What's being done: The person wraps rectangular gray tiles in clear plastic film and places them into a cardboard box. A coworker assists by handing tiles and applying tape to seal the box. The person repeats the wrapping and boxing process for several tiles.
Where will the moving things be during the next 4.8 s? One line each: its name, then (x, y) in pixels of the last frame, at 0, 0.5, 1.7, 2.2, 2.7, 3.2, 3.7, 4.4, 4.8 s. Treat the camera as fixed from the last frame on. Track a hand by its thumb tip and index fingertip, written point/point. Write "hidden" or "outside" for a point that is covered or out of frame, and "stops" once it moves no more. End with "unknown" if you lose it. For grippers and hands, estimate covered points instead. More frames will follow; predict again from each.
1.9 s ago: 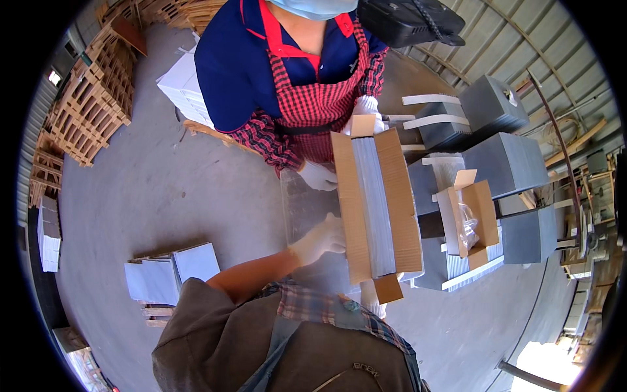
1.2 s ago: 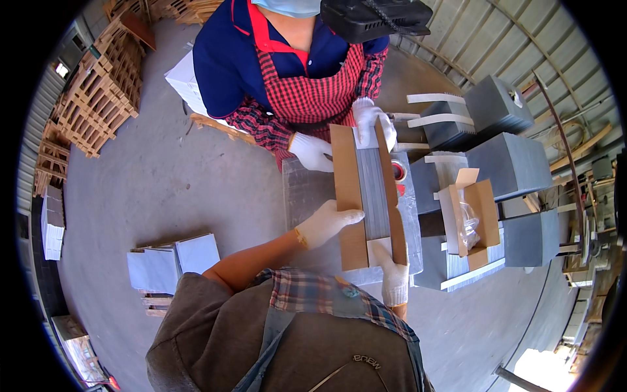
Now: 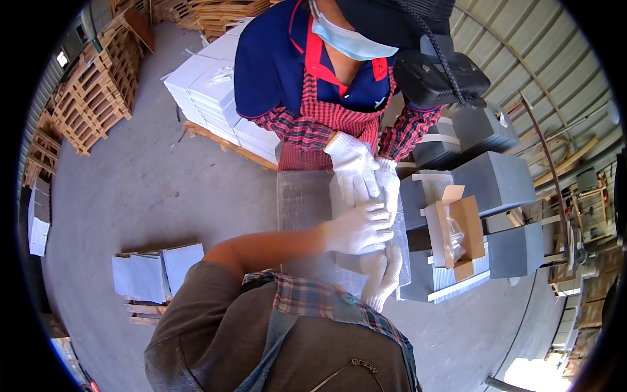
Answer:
white cardboard box of gray tiles: (361, 211) (363, 207) (364, 209) (369, 222) (372, 231) (371, 216) (365, 218) stops
left hand: (384, 244)/(386, 233) (395, 240)/(390, 234) (373, 151)/(377, 152) (383, 165)/(385, 169) (387, 171)/(390, 172) (378, 159)/(384, 157) (372, 154)/(378, 151) (373, 146)/(378, 147) (374, 146)/(378, 149)
right hand: (384, 258)/(394, 245) (378, 252)/(403, 242) (366, 250)/(399, 241) (374, 262)/(410, 256) (369, 272)/(407, 274) (360, 259)/(389, 263) (354, 254)/(382, 260) (336, 278)/(349, 277) (347, 268)/(378, 271)

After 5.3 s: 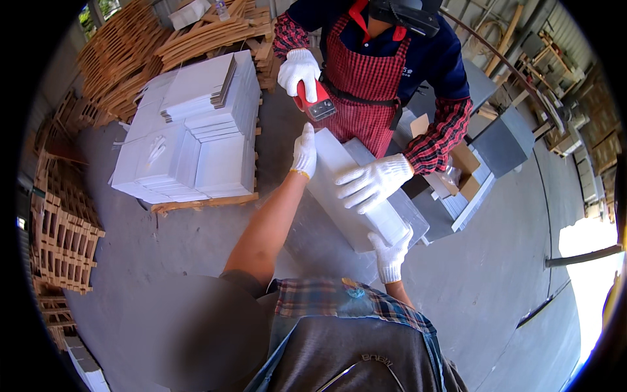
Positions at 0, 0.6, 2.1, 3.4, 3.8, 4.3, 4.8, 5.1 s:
white cardboard box of gray tiles: (355, 196) (343, 190) (314, 225) (282, 243) (250, 187) (236, 166) (229, 169) (242, 169)
left hand: (307, 124)/(320, 135) (408, 226)/(400, 208) (336, 251)/(326, 248) (259, 268)/(263, 271) (220, 196)/(227, 204) (211, 175)/(212, 187) (218, 187)/(218, 199) (225, 185)/(230, 186)
right hand: (369, 234)/(402, 221) (376, 231)/(406, 216) (356, 227)/(358, 218) (324, 239)/(321, 243) (282, 192)/(277, 198) (262, 165)/(261, 174) (236, 153)/(237, 163) (266, 156)/(267, 163)

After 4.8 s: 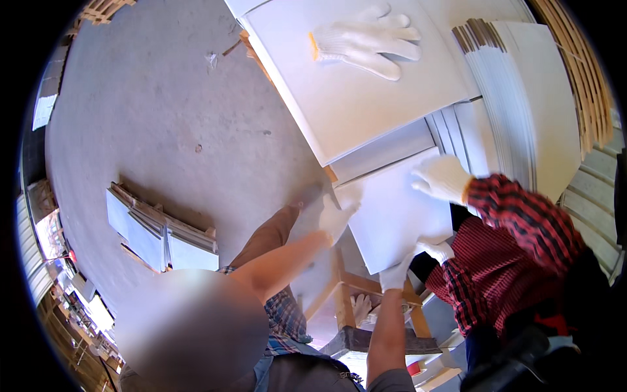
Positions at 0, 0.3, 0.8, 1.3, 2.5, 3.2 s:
white cardboard box of gray tiles: (394, 211) (397, 210) (405, 200) (396, 182) (399, 123) (399, 123)
left hand: (355, 205)/(336, 197) (364, 218)/(364, 214) (355, 202)/(360, 198) (342, 178)/(331, 183) (195, 250)/(193, 233) (134, 157)/(142, 150)
right hand: (422, 221)/(407, 217) (424, 243)/(414, 234) (426, 223)/(418, 217) (397, 220)/(407, 221) (287, 287)/(294, 274) (203, 149)/(218, 141)

